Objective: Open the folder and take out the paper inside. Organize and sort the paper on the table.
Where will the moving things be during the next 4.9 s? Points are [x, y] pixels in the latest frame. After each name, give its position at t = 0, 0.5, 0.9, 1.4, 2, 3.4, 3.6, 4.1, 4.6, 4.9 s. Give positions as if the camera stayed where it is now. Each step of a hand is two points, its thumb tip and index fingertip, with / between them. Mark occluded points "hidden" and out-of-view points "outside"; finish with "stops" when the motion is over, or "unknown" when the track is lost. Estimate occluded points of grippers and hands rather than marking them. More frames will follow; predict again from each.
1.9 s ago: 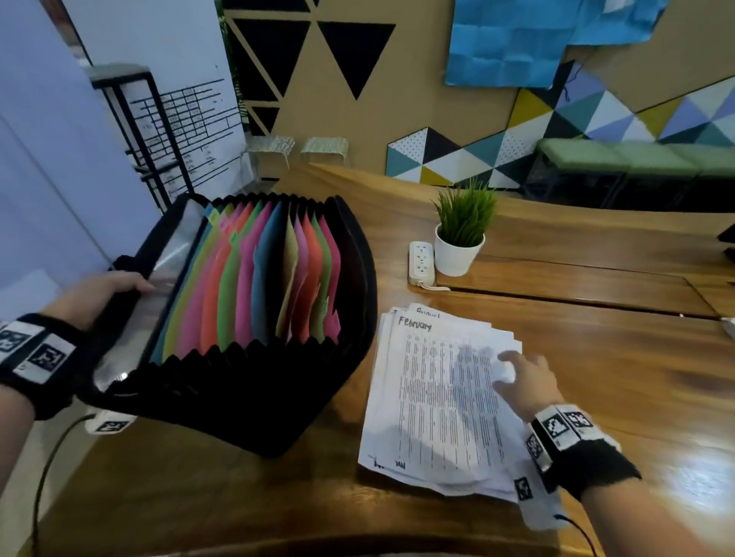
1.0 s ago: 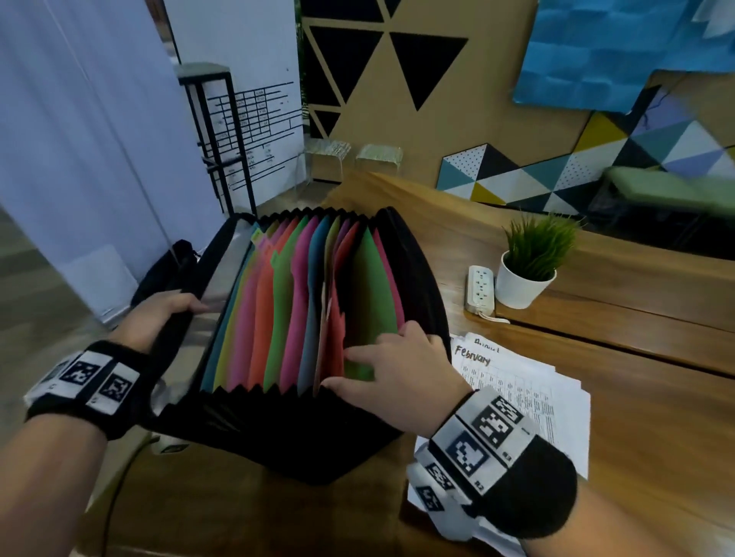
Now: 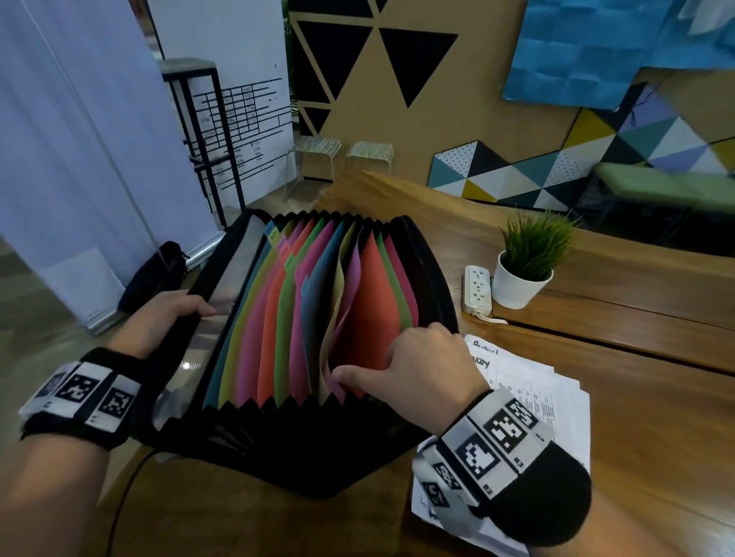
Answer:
black accordion folder: [296, 345] [317, 349] [326, 345] [309, 335] [306, 370] [307, 376] stops
stack of printed papers: [540, 402] [540, 402] [540, 402] [540, 402] [500, 442] [549, 461] [533, 453] [501, 465] [507, 452] [505, 460]
left hand: [213, 310]/[238, 301] [228, 309]/[227, 313] [246, 307]/[252, 308] [245, 270]/[239, 277] [396, 373]/[380, 376] [456, 454]/[433, 420] [451, 421]/[434, 397] [425, 400]/[426, 379] [427, 380]/[426, 370] [424, 380]/[425, 377]
right hand: [334, 369]/[396, 381] [359, 354]/[398, 368] [362, 360]/[394, 367] [380, 402]/[350, 368] [518, 482]/[577, 472] [532, 424]/[540, 389] [492, 384]/[492, 344] [480, 410]/[480, 380] [470, 395]/[463, 361] [478, 385]/[478, 384]

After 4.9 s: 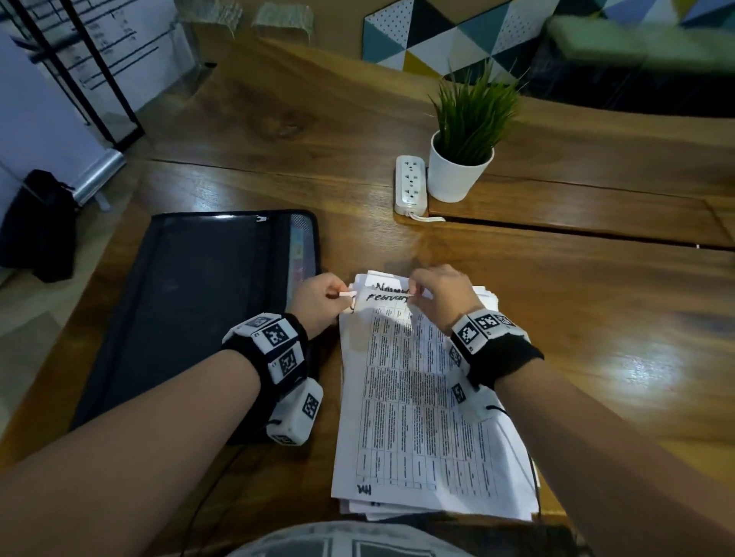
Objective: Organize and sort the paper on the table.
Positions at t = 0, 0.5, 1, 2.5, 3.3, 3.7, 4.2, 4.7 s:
stack of printed papers: [423, 400] [419, 424] [465, 437] [444, 418] [449, 423] [448, 422] [442, 423] [438, 423]
left hand: [350, 301]/[349, 299] [351, 291]/[355, 280] [373, 317]/[369, 289] [367, 318]/[372, 275] [361, 307]/[355, 318] [362, 320]/[364, 310] [363, 304]/[358, 286] [374, 318]/[382, 314]
right hand: [411, 297]/[410, 296] [420, 310]/[411, 304] [439, 333]/[431, 327] [441, 330]/[438, 328] [436, 335]/[420, 318] [440, 321]/[431, 312] [425, 337]/[421, 335] [421, 329]/[414, 324]

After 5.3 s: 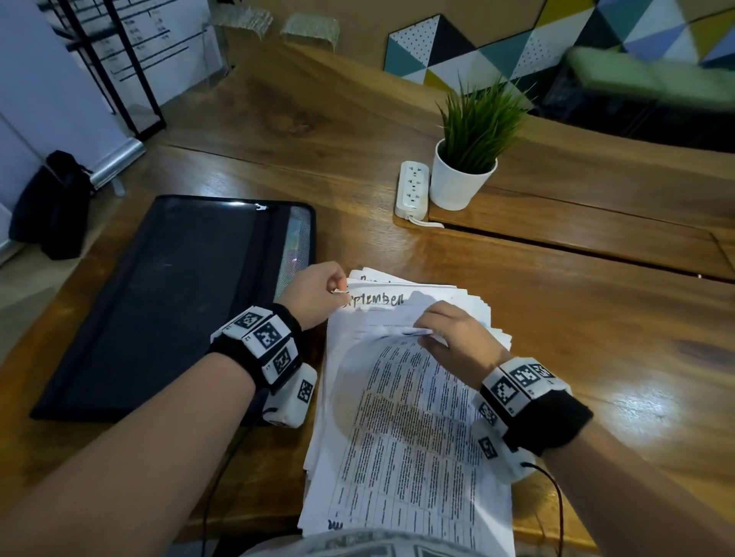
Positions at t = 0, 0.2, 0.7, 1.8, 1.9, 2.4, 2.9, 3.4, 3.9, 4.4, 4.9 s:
left hand: [347, 297]/[345, 292] [372, 308]/[377, 303] [342, 296]/[346, 287] [333, 278]/[340, 269] [340, 285]/[345, 277] [355, 279]/[358, 276] [363, 311]/[368, 306] [357, 291]/[359, 282] [373, 308]/[375, 285] [358, 280]/[363, 279] [363, 290]/[361, 283]
right hand: [422, 336]/[414, 329] [417, 330]/[410, 320] [416, 333]/[409, 328] [425, 329]/[414, 278] [427, 332]/[411, 299] [418, 331]/[411, 324] [410, 326]/[403, 316] [413, 324]/[403, 287] [412, 325]/[403, 309] [421, 323]/[416, 329] [426, 334]/[419, 329]

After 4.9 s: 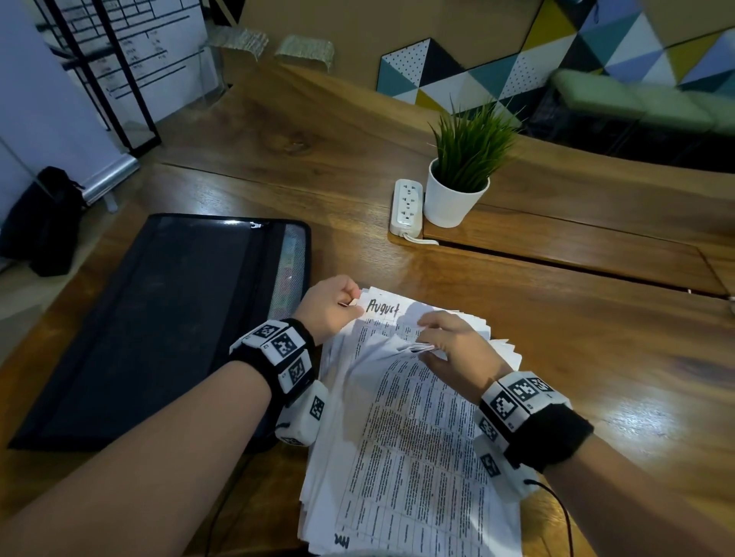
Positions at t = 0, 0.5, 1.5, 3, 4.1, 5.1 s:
stack of printed papers: [411, 427] [411, 428] [409, 430] [408, 425] [404, 424] [414, 449]
sheet labeled January: hidden hidden hidden [388, 328] [371, 296] [400, 390]
left hand: [359, 309]/[357, 302] [356, 316]/[362, 306] [354, 341]/[359, 333] [351, 329]/[365, 324] [330, 326]/[336, 300] [371, 349]/[362, 325]
right hand: [423, 354]/[415, 348] [423, 359]/[406, 344] [429, 351]/[412, 343] [425, 362]/[414, 357] [404, 317]/[390, 301] [453, 301]/[449, 273]

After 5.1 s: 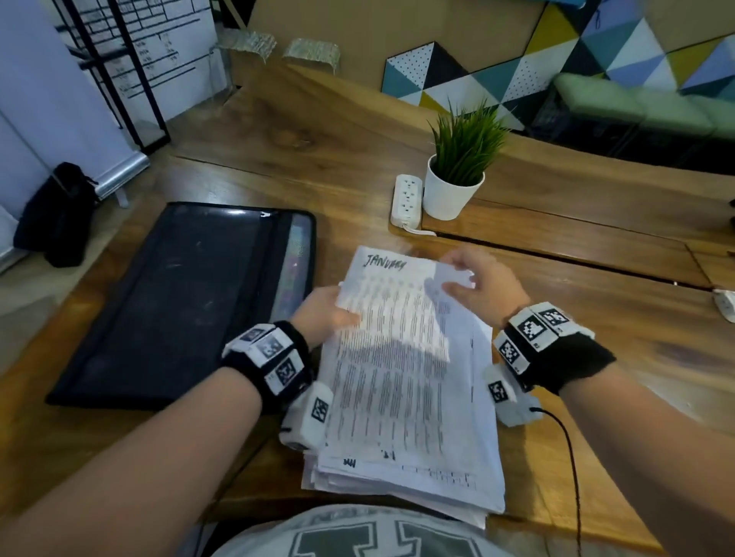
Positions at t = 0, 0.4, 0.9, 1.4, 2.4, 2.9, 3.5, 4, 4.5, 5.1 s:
stack of printed papers: [408, 413] [410, 397] [400, 399] [404, 396] [403, 391] [406, 395] stops
sheet labeled January: [396, 362] [406, 386] hidden hidden hidden hidden hidden hidden hidden hidden
left hand: [370, 323]/[362, 304] [378, 346]/[386, 337] [334, 308]/[339, 295] [355, 302]/[357, 306] [358, 297]/[357, 291] [361, 307]/[365, 293] [342, 305]/[347, 305] [355, 307]/[361, 294] [360, 316]/[359, 300] [350, 302]/[349, 303]
right hand: [445, 281]/[442, 256] [401, 310]/[400, 275] [398, 336]/[393, 328] [409, 334]/[400, 328] [409, 325]/[402, 317] [407, 331]/[403, 328] [413, 336]/[404, 333] [414, 347]/[399, 346] [416, 364]/[409, 362] [414, 343]/[400, 341]

